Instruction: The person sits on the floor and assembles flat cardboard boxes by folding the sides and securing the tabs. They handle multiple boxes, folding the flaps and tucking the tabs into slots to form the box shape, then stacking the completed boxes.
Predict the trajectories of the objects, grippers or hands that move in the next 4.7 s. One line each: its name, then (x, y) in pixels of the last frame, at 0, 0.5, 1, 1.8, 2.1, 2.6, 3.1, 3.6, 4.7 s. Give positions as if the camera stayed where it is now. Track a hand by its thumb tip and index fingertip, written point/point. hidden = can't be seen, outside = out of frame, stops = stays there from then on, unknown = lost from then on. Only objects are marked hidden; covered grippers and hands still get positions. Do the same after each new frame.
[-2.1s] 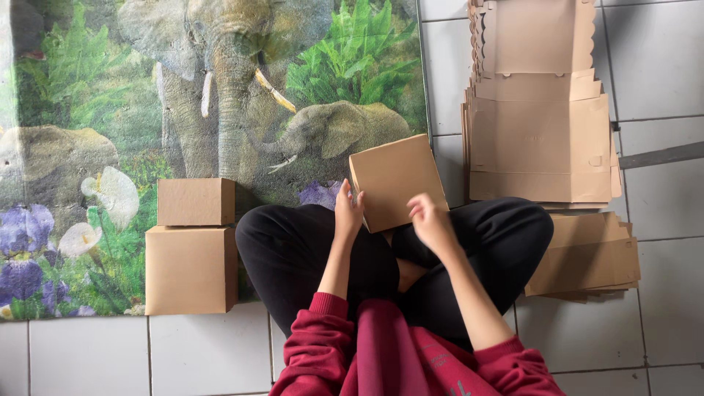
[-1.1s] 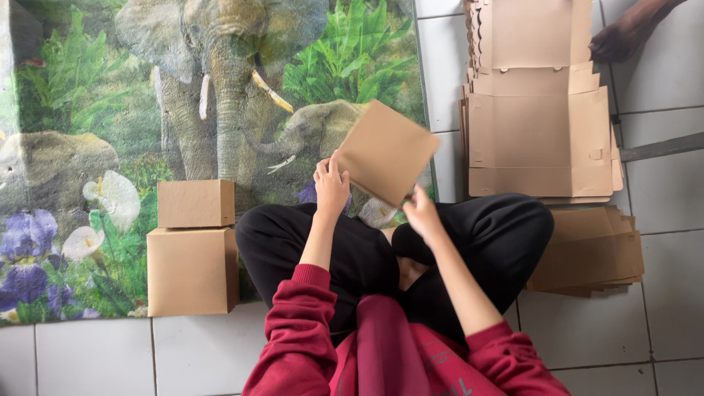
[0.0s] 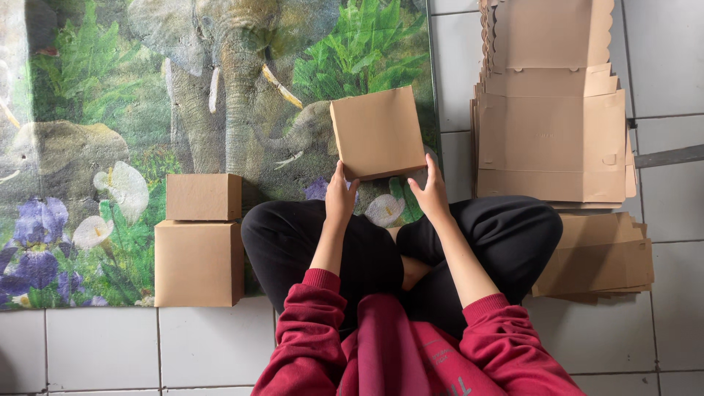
assembled square cardboard box: (377, 133) (389, 144) stops
left hand: (358, 181)/(339, 160) (362, 190)/(345, 162) (354, 188)/(346, 169) (353, 188)/(346, 169) (344, 191)/(342, 167) (349, 196)/(345, 172) (352, 192)/(346, 173) (352, 192)/(346, 174) (363, 167)/(338, 153)
right hand: (410, 179)/(429, 153) (410, 187)/(431, 166) (412, 187)/(430, 170) (421, 187)/(430, 170) (414, 179)/(438, 161) (418, 173)/(430, 162) (420, 170)/(423, 168) (419, 169)/(426, 167) (427, 126)/(436, 113)

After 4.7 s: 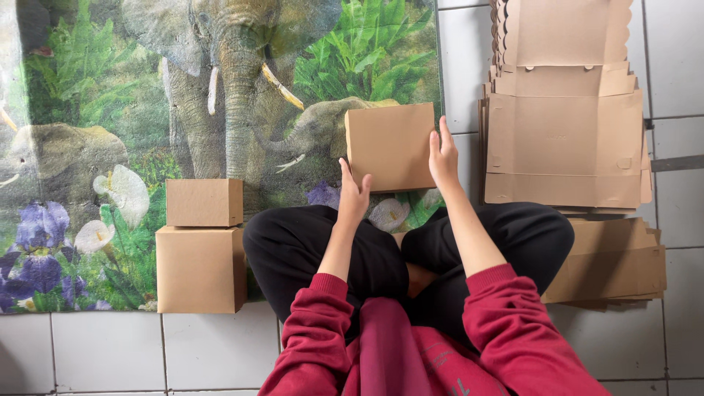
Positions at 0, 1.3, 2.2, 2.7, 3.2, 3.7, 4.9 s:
assembled square cardboard box: (391, 147) (395, 148) (396, 159) (349, 140) (135, 227) (132, 308) (158, 293)
left hand: (367, 174)/(341, 158) (379, 194)/(344, 162) (366, 185)/(350, 187) (336, 182)/(341, 180) (166, 267)/(171, 265) (160, 341)/(166, 334) (185, 330)/(186, 323)
right hand: (434, 131)/(443, 117) (436, 174)/(439, 169) (457, 169)/(460, 168) (410, 215)/(412, 228) (397, 235)/(415, 228) (395, 233)/(412, 230) (396, 228)/(413, 227)

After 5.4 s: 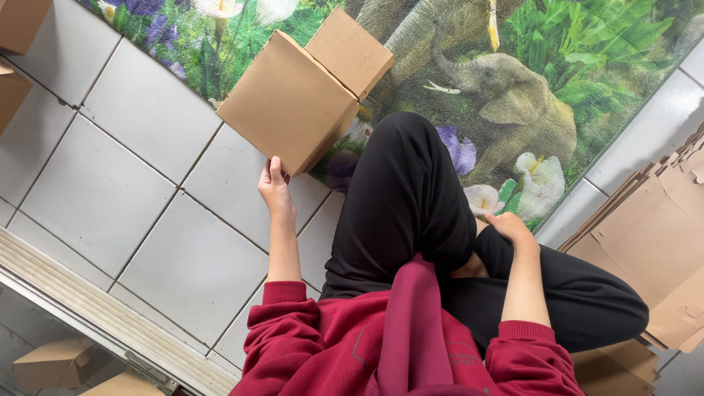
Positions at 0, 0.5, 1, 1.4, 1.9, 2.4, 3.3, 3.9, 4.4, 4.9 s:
small flat scalloped cardboard box blank: (614, 372) (614, 372) (614, 372) (614, 372) (614, 372) (603, 356) (608, 374) (591, 361) (629, 372) outside
left hand: (277, 154)/(271, 149) (281, 152)/(274, 150) (225, 198)/(244, 208) (453, 189)/(453, 214) (534, 235)/(525, 249) outside (577, 392)/(566, 361) (576, 392)/(575, 372) (565, 381)/(578, 384) (583, 238)/(589, 234)
right hand: (484, 215)/(489, 225) (485, 214)/(490, 225) (474, 219)/(473, 229) (496, 256)/(496, 261) (587, 391)/(587, 392) (561, 360)/(553, 364) outside (530, 359)/(524, 362) outside outside

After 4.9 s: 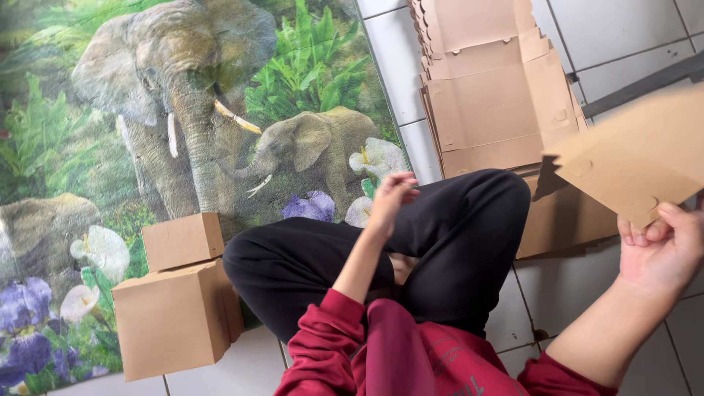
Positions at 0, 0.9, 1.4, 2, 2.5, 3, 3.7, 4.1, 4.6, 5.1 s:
small flat scalloped cardboard box blank: (638, 154) (336, 102) (338, 105) (329, 121) (331, 125) (332, 125) (340, 126) (337, 125) (336, 124) (330, 126)
left hand: (411, 183)/(411, 176) (334, 200)/(329, 191) (331, 198)/(326, 192) (315, 194)/(306, 178) (338, 209)/(328, 189) (324, 200)/(307, 187) (333, 204)/(323, 194) (345, 214)/(325, 188) (333, 195)/(315, 186) (319, 182)/(320, 188)
right hand: (663, 210)/(657, 242) (356, 194)/(350, 164) (355, 156)/(361, 135) (377, 186)/(367, 182) (377, 182)/(385, 167) (373, 186)/(375, 177) (369, 195)/(368, 171) (373, 200)/(367, 173) (367, 186)/(370, 161) (371, 179)/(367, 173)

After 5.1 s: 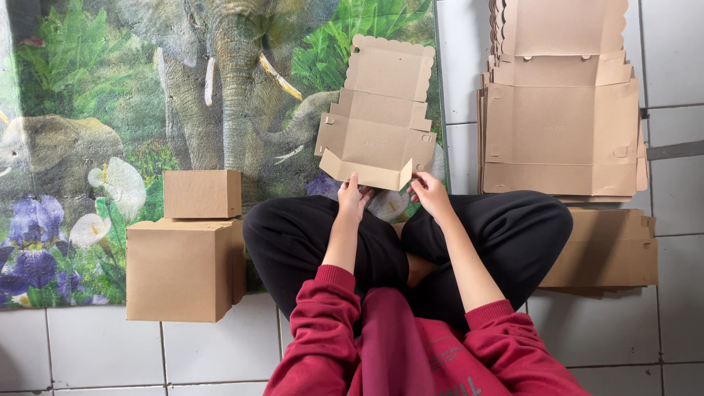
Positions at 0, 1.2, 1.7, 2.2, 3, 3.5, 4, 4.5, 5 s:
small flat scalloped cardboard box blank: (380, 114) (384, 114) (371, 62) (377, 130) (380, 126) stops
left hand: (355, 171)/(353, 176) (354, 182)/(349, 180) (350, 183)/(346, 180) (348, 184)/(338, 178) (382, 199)/(384, 176) (376, 198)/(379, 174) (342, 171)/(339, 147) (340, 167)/(344, 142) (339, 170)/(343, 143)
right hand: (413, 181)/(409, 175) (424, 78)/(432, 80) (439, 93)/(420, 70) (417, 178)/(411, 164) (413, 161)/(426, 144) (396, 192)/(379, 165) stops

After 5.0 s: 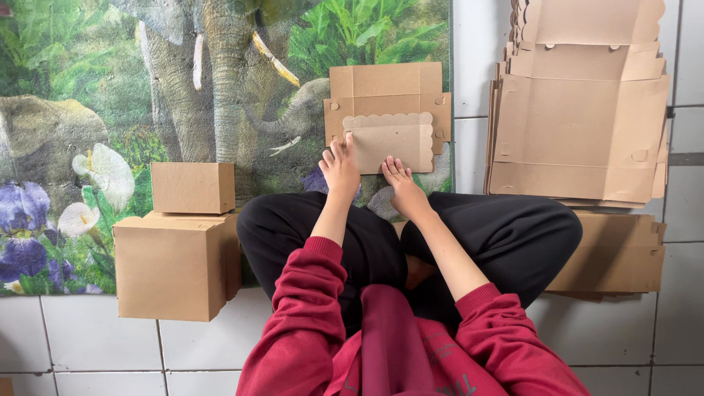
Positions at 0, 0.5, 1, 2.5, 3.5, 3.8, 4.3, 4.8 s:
left hand: (342, 167)/(347, 138) (391, 189)/(390, 173) (388, 194)/(397, 173) (400, 193)/(409, 180) stops
right hand: (404, 194)/(383, 164) (407, 186)/(390, 165) (427, 182)/(437, 153) (412, 188)/(405, 155) (411, 192)/(404, 158) (414, 184)/(413, 156) (414, 174)/(414, 128) (418, 166)/(413, 127)

